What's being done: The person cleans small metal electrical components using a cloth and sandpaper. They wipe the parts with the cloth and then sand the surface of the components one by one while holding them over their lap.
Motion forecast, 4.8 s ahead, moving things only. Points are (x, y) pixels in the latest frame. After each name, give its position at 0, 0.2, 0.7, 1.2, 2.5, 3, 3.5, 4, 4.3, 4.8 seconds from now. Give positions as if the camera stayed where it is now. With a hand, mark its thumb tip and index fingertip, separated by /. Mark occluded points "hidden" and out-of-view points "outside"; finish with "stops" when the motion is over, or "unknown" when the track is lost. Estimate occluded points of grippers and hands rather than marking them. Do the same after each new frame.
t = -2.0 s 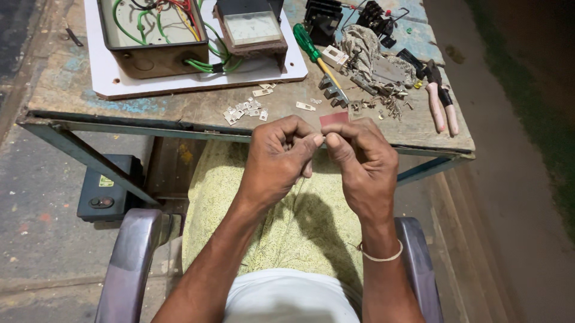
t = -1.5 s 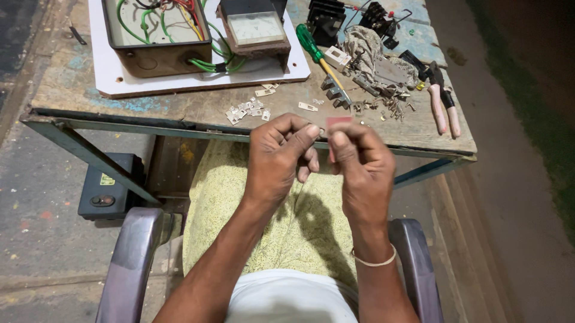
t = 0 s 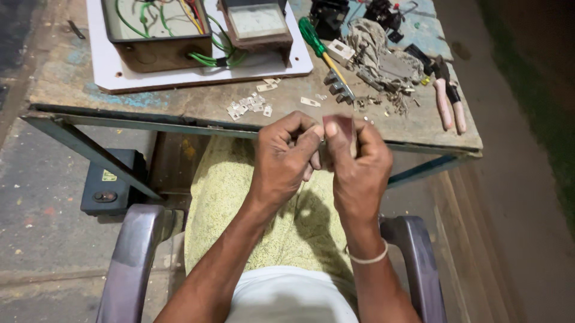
small piece of red sandpaper: (341, 131) (337, 138) (338, 137) (337, 136) (339, 126) (334, 145) (332, 139) (342, 139) stops
small metal contact with ring end: (322, 137) (319, 138) (319, 138) (317, 138) (320, 136) (326, 140) (322, 128) (323, 128) (324, 126) (321, 124)
left hand: (318, 129)/(320, 143) (315, 125)/(319, 139) (317, 128)/(320, 141) (315, 127)/(319, 141) (314, 129)/(317, 143) (320, 130)/(320, 143) (320, 130)/(325, 132) (320, 129)/(324, 132) (320, 129)/(325, 132) (319, 128)/(319, 140)
right hand: (330, 128)/(330, 132) (329, 130)/(328, 134) (329, 129)/(329, 135) (329, 129)/(326, 131) (330, 128)/(327, 134) (339, 136)/(334, 127) (331, 136)/(327, 133) (340, 134)/(337, 132) (339, 135)/(336, 134) (331, 134)/(335, 134)

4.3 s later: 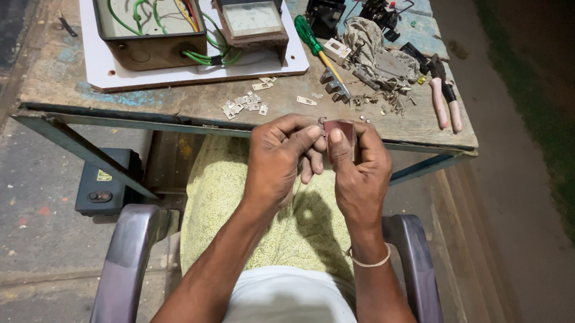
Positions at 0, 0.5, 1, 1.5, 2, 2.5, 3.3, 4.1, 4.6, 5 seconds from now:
left hand: (317, 128)/(323, 130) (317, 127)/(317, 138) (319, 129)/(318, 139) (320, 128)/(319, 138) (319, 131)/(321, 140) (318, 130)/(319, 140) (323, 135)/(322, 148) (325, 139)/(319, 154) (325, 142)/(317, 156) (321, 137)/(317, 152)

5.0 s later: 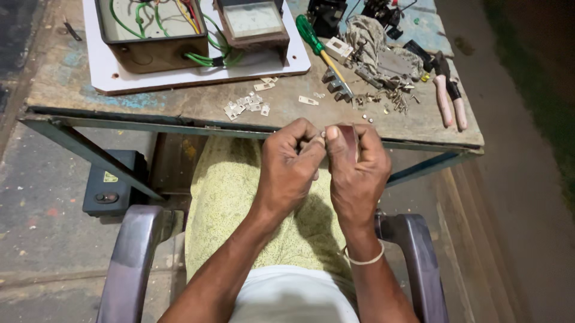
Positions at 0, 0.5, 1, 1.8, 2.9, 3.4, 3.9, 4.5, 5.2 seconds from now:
small piece of red sandpaper: (345, 140) (344, 145) (361, 141) (345, 138) (340, 146) (344, 139) (344, 134) (346, 135) hidden
left hand: (321, 138)/(317, 153) (321, 135)/(319, 151) (318, 134)/(320, 146) (320, 136)/(321, 150) (319, 136)/(318, 149) (319, 136)/(316, 151) (318, 138)/(316, 149) (319, 139)/(318, 152) (318, 132)/(321, 142)
right hand: (332, 124)/(335, 132) (335, 129)/(339, 139) (357, 133)/(352, 146) (340, 129)/(337, 142) (334, 128)/(336, 143) (335, 126)/(336, 136) (333, 128)/(333, 135) (337, 126)/(338, 137) (339, 140)/(337, 132)

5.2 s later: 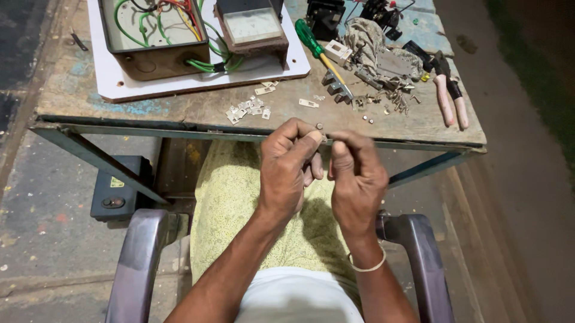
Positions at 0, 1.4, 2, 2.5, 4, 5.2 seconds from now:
small piece of red sandpaper: hidden (352, 138) (339, 136) (338, 136) (331, 136) (332, 141)
left hand: (317, 133)/(319, 143) (317, 131)/(316, 142) (321, 135)/(321, 145) (314, 132)/(313, 142) (314, 133)/(309, 146) (311, 132)/(306, 145)
right hand: (337, 140)/(335, 132) (346, 137)/(362, 118) (333, 129)/(338, 133) (326, 127)/(333, 131) (322, 129)/(331, 132) (321, 129)/(328, 129)

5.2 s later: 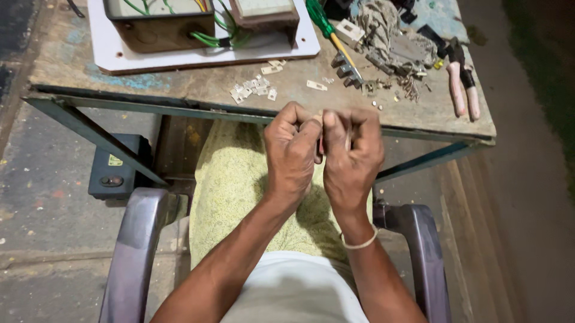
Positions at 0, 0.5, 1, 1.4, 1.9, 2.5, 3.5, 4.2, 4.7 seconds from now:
small piece of red sandpaper: (341, 127) (334, 132) (343, 122) (334, 133) (358, 127) (344, 136) hidden (345, 128) (345, 119)
small metal contact with ring end: hidden (322, 117) (323, 116) (324, 116) (323, 107) (335, 115) (333, 125) (330, 124) hidden
left hand: (319, 117)/(314, 131) (317, 118)/(314, 131) (315, 119)/(314, 131) (315, 119)/(311, 131) (312, 114)/(309, 124) (328, 121)/(322, 135) (328, 115)/(327, 126) stops
right hand: (330, 114)/(338, 114) (329, 115)/(339, 117) (331, 112)/(342, 114) (327, 117)/(337, 119) (356, 115)/(366, 115) (341, 116)/(339, 111) (336, 134)/(336, 135) (338, 119)/(343, 120) (338, 115)/(341, 113)

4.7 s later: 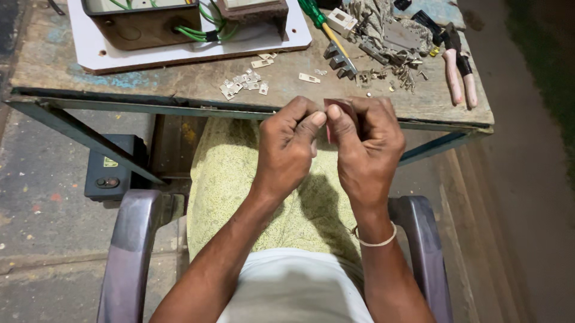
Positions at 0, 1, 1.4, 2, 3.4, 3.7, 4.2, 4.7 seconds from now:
small piece of red sandpaper: (341, 116) (339, 126) (339, 114) (335, 112) (333, 140) (332, 145) (354, 129) (327, 137)
left hand: (322, 115)/(325, 127) (321, 113)/(322, 125) (319, 115)/(321, 127) (314, 113)/(317, 125) (310, 111)/(312, 121) (315, 114)/(317, 121) (316, 111)/(311, 123) (317, 110)/(317, 123)
right hand: (333, 112)/(336, 110) (331, 112)/(334, 108) (330, 113)/(335, 113) (329, 112)/(336, 116) (340, 116)/(342, 104) (334, 121)/(333, 113) (353, 118)/(354, 108) (332, 113)/(340, 119)

